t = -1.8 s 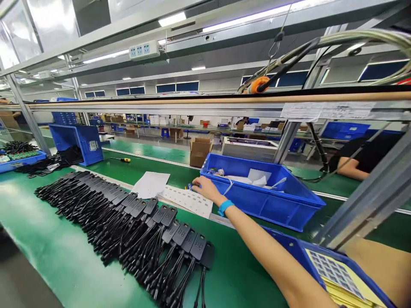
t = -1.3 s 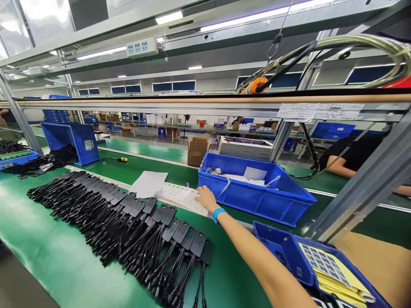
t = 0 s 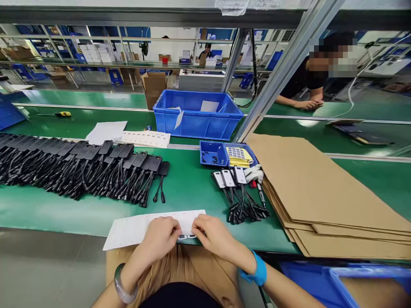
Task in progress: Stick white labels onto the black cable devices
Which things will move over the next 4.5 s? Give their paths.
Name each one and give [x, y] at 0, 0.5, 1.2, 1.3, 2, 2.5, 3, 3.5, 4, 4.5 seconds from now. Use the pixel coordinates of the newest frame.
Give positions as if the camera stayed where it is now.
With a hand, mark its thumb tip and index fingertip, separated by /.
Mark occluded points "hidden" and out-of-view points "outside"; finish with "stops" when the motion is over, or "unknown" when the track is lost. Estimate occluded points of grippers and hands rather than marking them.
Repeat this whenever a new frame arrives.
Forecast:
long white label sheet: [154, 228] [157, 224] [163, 224] [163, 223] [161, 223] [162, 223] [163, 219] [168, 219] [167, 218] [164, 217]
left hand: [177, 229]/[180, 236] [158, 224]/[157, 227] [138, 227]/[136, 236] [138, 225]/[133, 234] [121, 229]/[122, 236] [117, 223]/[117, 231] [126, 216]/[123, 222] [136, 221]/[139, 221] [148, 215]/[145, 220] [170, 213]/[165, 214]
right hand: [194, 228]/[195, 235] [192, 221]/[194, 227] [191, 220]/[196, 227] [191, 220]/[196, 227] [189, 220]/[196, 227] [188, 218]/[195, 225] [190, 215]/[195, 223] [190, 215]/[194, 225] [193, 214]/[195, 223] [193, 214]/[195, 219]

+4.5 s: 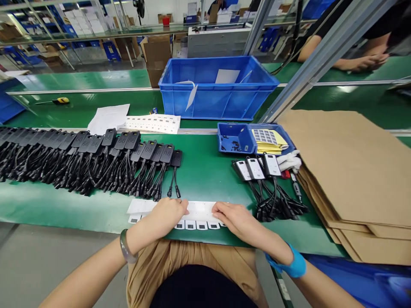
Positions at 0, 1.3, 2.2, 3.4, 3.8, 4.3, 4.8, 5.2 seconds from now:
long white label sheet: [180, 213] [202, 221] [198, 145] stops
black cable device: [167, 154] [167, 154] [165, 154] [208, 220] [216, 227] [220, 232] stops
white label: hidden [272, 225] [298, 209] [238, 223] [225, 235] stops
left hand: [187, 211]/[181, 211] [152, 226]/[146, 192] [175, 158]/[168, 151] [223, 251]/[210, 211] [226, 256]/[213, 215] [231, 255]/[218, 217] stops
right hand: [215, 213]/[218, 219] [272, 208]/[265, 211] [334, 217]/[319, 213] [251, 208]/[247, 209] [227, 217]/[225, 217] stops

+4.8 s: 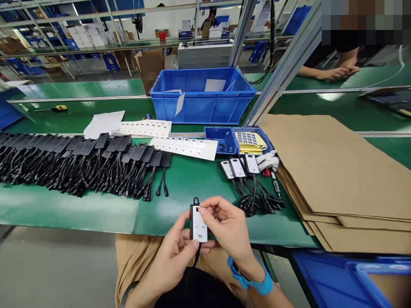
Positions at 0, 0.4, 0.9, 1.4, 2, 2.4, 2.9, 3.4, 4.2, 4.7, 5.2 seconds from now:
black cable device: [198, 223] [198, 222] [199, 227] [196, 223] [197, 214] [231, 166] hidden hidden hidden hidden hidden
black cable device: [166, 160] [166, 160] [166, 160] [166, 160] [166, 160] [166, 160] [166, 160] [166, 160] [178, 195] [198, 212] [200, 214]
white label: [200, 224] [200, 223] [200, 228] [196, 223] [197, 214] [232, 166] hidden hidden hidden hidden hidden
white label: hidden hidden hidden hidden hidden hidden [205, 149] [203, 142] [204, 191] [201, 214] [201, 216]
left hand: [201, 236]/[197, 210] [202, 236]/[198, 211] [197, 230]/[199, 220] [188, 219]/[191, 210] [196, 211]/[194, 203] [212, 185]/[208, 169] [189, 172]/[188, 152] [184, 170]/[182, 148] [187, 201]/[180, 191] [201, 230]/[194, 201] [203, 228]/[195, 201]
right hand: [200, 209]/[199, 210] [200, 207]/[199, 209] [199, 204]/[199, 197] [188, 252]/[198, 191] [202, 213]/[197, 191] [229, 175]/[229, 163] [203, 139]/[202, 138] [211, 138]/[209, 141] [220, 185]/[215, 188] [201, 199]/[202, 202] [201, 202]/[199, 201]

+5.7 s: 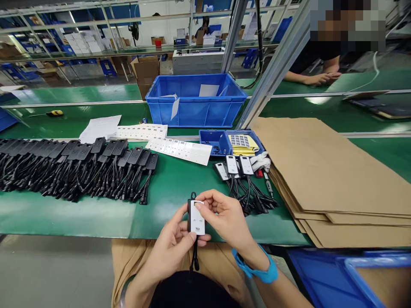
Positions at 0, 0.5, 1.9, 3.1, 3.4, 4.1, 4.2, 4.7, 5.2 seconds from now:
long white label sheet: [179, 150] [179, 150] [179, 150] [165, 143] [165, 147] [157, 148] [157, 150] [165, 153] [165, 155]
black cable device: [196, 217] [196, 217] [239, 163] hidden hidden hidden hidden hidden hidden
white label: [198, 218] [198, 218] [240, 163] hidden hidden hidden hidden hidden hidden
left hand: [199, 230]/[193, 202] [201, 231]/[195, 204] [209, 194]/[208, 183] [169, 158]/[171, 155] [169, 159]/[167, 156] [170, 166]/[169, 152] [170, 167]/[170, 154] [167, 171]/[174, 162] [169, 170]/[174, 165]
right hand: [197, 203]/[195, 204] [196, 201]/[195, 198] [234, 170]/[238, 158] [189, 153]/[189, 159] [190, 154]/[186, 154] [173, 150]/[177, 147] [175, 152]/[178, 148] [179, 161]/[185, 155] [181, 160]/[182, 158]

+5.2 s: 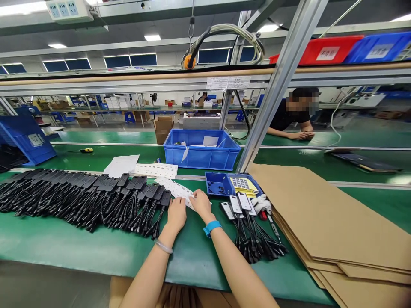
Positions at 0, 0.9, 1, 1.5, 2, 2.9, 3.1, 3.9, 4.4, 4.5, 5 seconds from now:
black cable device: [159, 193] [154, 190] [153, 190] [152, 192] [158, 194] [208, 247] [208, 250] [209, 253] [210, 254] [210, 255] [207, 256]
white label: [189, 201] [213, 212] [210, 216] [207, 222] [198, 237] [210, 246] [210, 250] [210, 255] [211, 255] [211, 256] [207, 256]
left hand: [182, 205]/[186, 201] [157, 193]/[149, 188] [155, 194]/[147, 189] [153, 197]/[148, 190] [161, 199]/[153, 187] [213, 260]/[205, 235] [214, 260]/[207, 236] [215, 256]/[207, 237] [215, 257]/[210, 241] [215, 257]/[210, 241] [204, 242]/[208, 244]
right hand: [192, 197]/[193, 195] [220, 211]/[221, 214] [217, 215]/[219, 218] [216, 222]/[217, 223] [206, 235]/[207, 235] [213, 227]/[216, 232] [211, 229]/[214, 234] [211, 233]/[214, 238] [212, 234]/[213, 237] [212, 235]/[213, 238] [206, 241]/[203, 227]

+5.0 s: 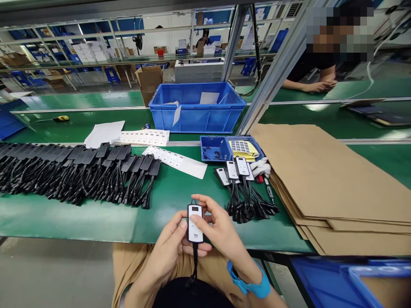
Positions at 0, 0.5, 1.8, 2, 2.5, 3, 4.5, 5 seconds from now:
long white label sheet: [175, 161] [175, 161] [167, 158] [167, 160] [167, 163] [172, 164] stops
black cable device: [195, 223] [190, 218] [210, 175] stops
black cable device: [154, 168] [154, 168] [154, 168] [154, 168] [154, 168] [151, 166] [188, 213] [189, 214]
white label: [195, 223] [190, 218] [210, 175] stops
white label: hidden hidden hidden [177, 163] [182, 159] [186, 181] [187, 216] [189, 216]
left hand: [191, 218]/[197, 216] [189, 216]/[188, 209] [171, 178]/[172, 165] [171, 179]/[171, 165] [163, 174]/[166, 162] [148, 173]/[147, 163] [188, 227]/[185, 204] [190, 228]/[185, 204]
right hand: [193, 214]/[191, 198] [196, 217]/[190, 196] [173, 165]/[183, 157] [178, 162]/[181, 157] [190, 158]/[188, 159] [196, 180]/[196, 180] [186, 202]/[186, 203] [188, 202]/[187, 202]

